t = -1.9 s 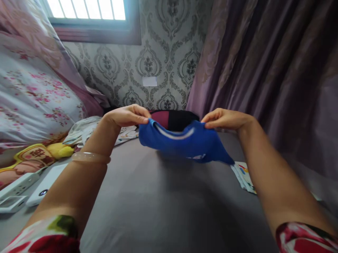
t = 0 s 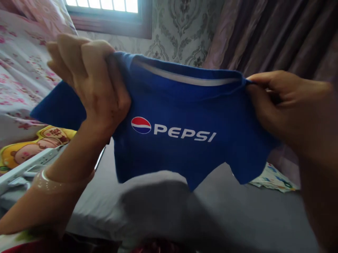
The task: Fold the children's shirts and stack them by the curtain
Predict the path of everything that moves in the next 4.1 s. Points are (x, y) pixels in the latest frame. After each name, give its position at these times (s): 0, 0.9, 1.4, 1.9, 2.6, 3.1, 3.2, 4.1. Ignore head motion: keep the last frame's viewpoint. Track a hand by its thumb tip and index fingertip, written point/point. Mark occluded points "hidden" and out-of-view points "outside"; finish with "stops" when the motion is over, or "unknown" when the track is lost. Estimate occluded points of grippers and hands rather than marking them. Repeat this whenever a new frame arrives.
blue Pepsi T-shirt: (172, 137) (170, 170) (169, 163) (169, 163) (168, 160) stops
left hand: (115, 69)/(120, 59) (156, 134)/(158, 134) (158, 130)/(159, 132) (163, 131)/(160, 131) (150, 130)/(147, 135) (148, 135)/(146, 137) (149, 135)/(147, 137) (154, 134)/(150, 135)
right hand: (251, 89)/(234, 81) (187, 137)/(186, 138) (185, 135)/(185, 136) (181, 133)/(181, 134) (195, 132)/(196, 139) (200, 139)/(199, 140) (201, 138)/(201, 139) (190, 138)/(191, 135)

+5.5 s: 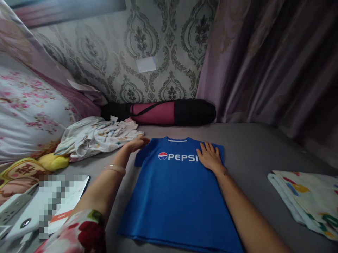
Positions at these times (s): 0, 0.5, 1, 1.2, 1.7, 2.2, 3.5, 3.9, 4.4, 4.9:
left hand: (146, 146)/(151, 143) (152, 146)/(152, 146) (145, 142)/(141, 144) (143, 144)/(139, 145) (141, 143)/(139, 143) (150, 142)/(150, 139) (165, 248)/(172, 216) (120, 227)/(121, 208) (119, 237)/(121, 212) (127, 223)/(129, 208)
right hand: (199, 149)/(201, 143) (198, 149)/(202, 143) (198, 149)/(201, 143) (198, 149)/(201, 143) (198, 150)/(202, 143) (193, 148)/(197, 141) outside/(205, 220) outside outside/(231, 239) (240, 248)/(230, 228)

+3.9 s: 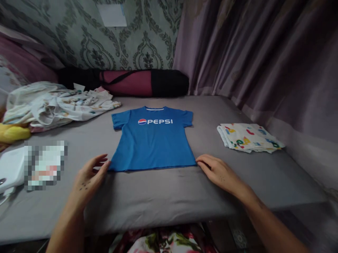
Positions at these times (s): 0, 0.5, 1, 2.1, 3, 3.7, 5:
left hand: (112, 162)/(110, 156) (113, 168)/(111, 158) (117, 163)/(117, 157) (106, 171)/(112, 166) (145, 137)/(142, 129) (136, 137)/(134, 129) (154, 125)/(150, 119)
right hand: (200, 164)/(194, 164) (193, 162)/(191, 158) (195, 160)/(190, 154) (196, 161)/(188, 163) (155, 142)/(154, 133) (171, 133)/(173, 125) (157, 129)/(159, 122)

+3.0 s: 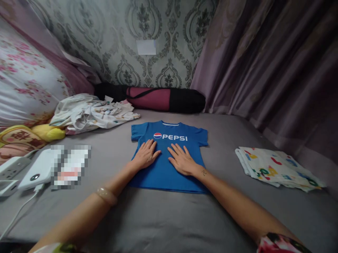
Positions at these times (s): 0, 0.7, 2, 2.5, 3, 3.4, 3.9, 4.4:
left hand: (159, 151)/(156, 143) (151, 150)/(149, 142) (168, 140)/(164, 133) (162, 128)/(158, 124) (161, 128)/(158, 123) (161, 128)/(157, 123) (161, 129)/(158, 126) (206, 135)/(202, 134)
right hand: (169, 158)/(168, 148) (185, 151)/(187, 142) (171, 144)/(173, 137) (176, 129)/(179, 125) (176, 130)/(180, 125) (180, 156)/(179, 146) (186, 174)/(182, 160) (204, 163)/(202, 165)

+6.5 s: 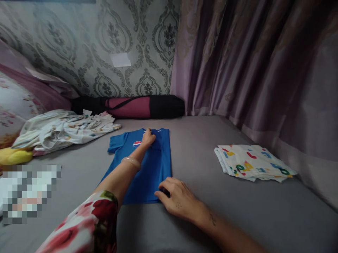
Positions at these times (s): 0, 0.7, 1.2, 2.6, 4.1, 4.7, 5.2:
blue Pepsi T-shirt: (142, 164) (145, 164) (143, 166) (138, 164) (134, 164) stops
left hand: (156, 136)/(155, 130) (168, 131)/(168, 131) (168, 129)/(169, 130) (169, 188)/(169, 167) (141, 156)/(142, 153) stops
right hand: (157, 192)/(159, 193) (163, 186)/(162, 171) (163, 187)/(161, 171) (161, 142)/(166, 137) (151, 135)/(154, 132) (159, 134)/(159, 133) (163, 138)/(162, 139)

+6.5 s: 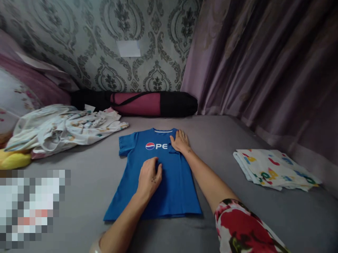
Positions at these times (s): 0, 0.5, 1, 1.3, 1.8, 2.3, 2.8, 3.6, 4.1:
left hand: (159, 164)/(159, 160) (160, 165)/(160, 160) (160, 166)/(160, 162) (159, 166)/(159, 163) (158, 166)/(159, 163) (162, 170)/(163, 166) (172, 178)/(174, 172) (169, 182)/(172, 168) (151, 166)/(151, 160)
right hand: (171, 136)/(178, 131) (170, 139)/(175, 133) (172, 141)/(174, 136) (170, 153)/(175, 144) (168, 174)/(171, 160) (193, 187)/(198, 193) (190, 189)/(192, 182) (178, 178)/(177, 163) (172, 154)/(172, 154)

